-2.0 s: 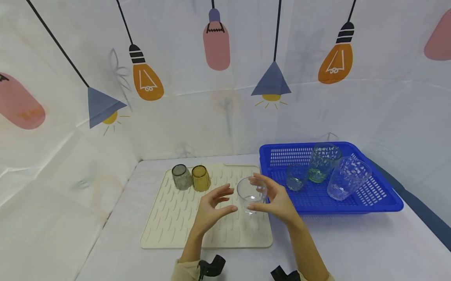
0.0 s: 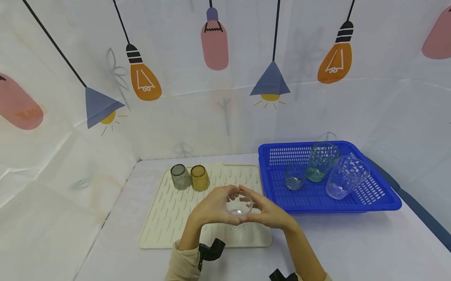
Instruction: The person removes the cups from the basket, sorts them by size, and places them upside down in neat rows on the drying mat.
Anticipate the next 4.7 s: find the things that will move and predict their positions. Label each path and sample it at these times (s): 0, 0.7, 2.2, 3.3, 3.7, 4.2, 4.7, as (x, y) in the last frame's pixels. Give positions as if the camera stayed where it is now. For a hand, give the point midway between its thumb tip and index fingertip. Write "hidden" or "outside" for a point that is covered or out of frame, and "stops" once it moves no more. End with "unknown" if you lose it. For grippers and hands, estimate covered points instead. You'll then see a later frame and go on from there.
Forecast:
small clear glass: (239, 205) (234, 192) (239, 190) (237, 184) (233, 182) (227, 181) (221, 179)
left hand: (245, 208) (233, 191) (231, 191) (173, 227) (152, 240) stops
right hand: (240, 203) (251, 195) (246, 192) (242, 182) (235, 179) (227, 176) (220, 174)

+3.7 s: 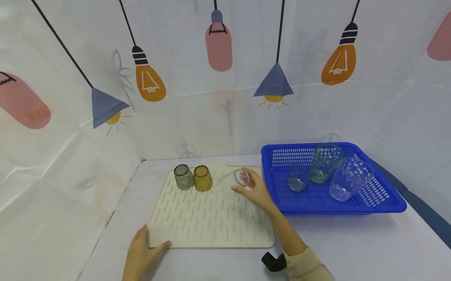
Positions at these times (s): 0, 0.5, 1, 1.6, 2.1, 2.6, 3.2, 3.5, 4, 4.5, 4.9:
small clear glass: (236, 183) (230, 181) (224, 179) stops
right hand: (239, 179) (230, 176) (223, 174) (221, 174) (226, 177) (237, 176) (286, 162) (297, 165) (301, 176) (295, 182) (296, 179)

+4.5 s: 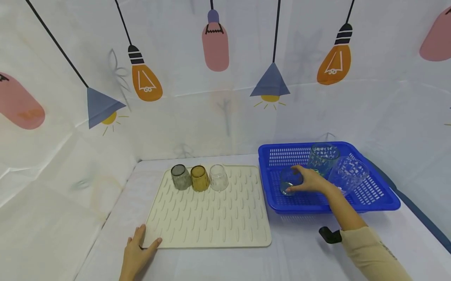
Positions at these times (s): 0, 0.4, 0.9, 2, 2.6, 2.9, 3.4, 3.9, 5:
small pale green glass: (290, 182) (291, 179) (290, 176) (253, 195) (242, 200) (240, 200) (237, 201) stops
left hand: (149, 237) (149, 237) (156, 224) (217, 201) (237, 200) (239, 199) (239, 198) (240, 199) (225, 198)
right hand: (292, 181) (293, 178) (293, 171) (254, 194) (242, 199) (241, 199) stops

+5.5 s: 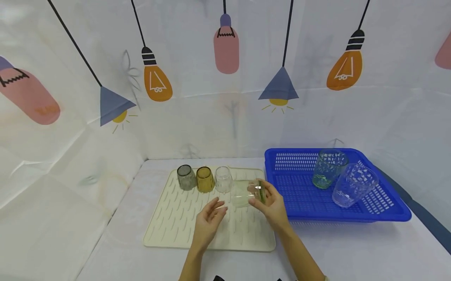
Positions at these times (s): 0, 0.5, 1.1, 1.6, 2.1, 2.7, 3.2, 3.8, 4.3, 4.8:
small pale green glass: (248, 194) (250, 186) (246, 183) (243, 182) stops
left hand: (221, 207) (169, 226) (152, 241) (154, 240) stops
right hand: (254, 192) (253, 180) (248, 178) (245, 177) (243, 178) (244, 180) (266, 186) (332, 184) (364, 187) (372, 186)

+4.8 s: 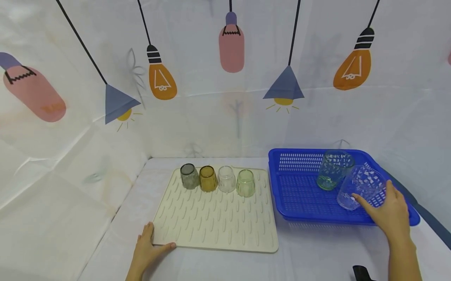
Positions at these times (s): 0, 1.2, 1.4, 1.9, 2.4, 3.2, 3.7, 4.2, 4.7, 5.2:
tall clear glass: (360, 188) (360, 188) (359, 190) (352, 189) (336, 182) (285, 186) (257, 195) (253, 201) (250, 203) (249, 201)
left hand: (159, 238) (156, 232) (156, 232) (156, 230) (170, 216) (225, 191) (250, 191) (251, 194) stops
right hand: (379, 189) (373, 181) (374, 182) (365, 179) (348, 171) (289, 178) (259, 189) (257, 195) (252, 197) (253, 198)

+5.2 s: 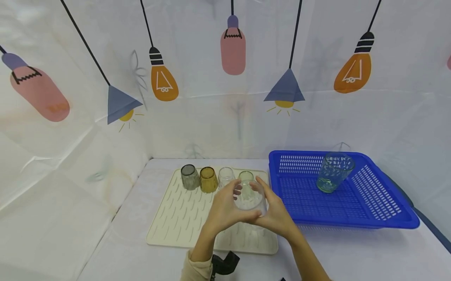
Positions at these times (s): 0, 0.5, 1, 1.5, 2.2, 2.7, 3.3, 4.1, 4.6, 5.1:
tall clear glass: (249, 202) (243, 197) (242, 192) (249, 191) (250, 192) (240, 195) (215, 195) (192, 200) (184, 202) (181, 201)
left hand: (252, 197) (239, 193) (224, 185) (228, 189) (202, 220) (159, 238) (157, 245) stops
right hand: (253, 199) (260, 203) (260, 201) (265, 192) (265, 189) (251, 189) (220, 190) (191, 194) (178, 197) (178, 199)

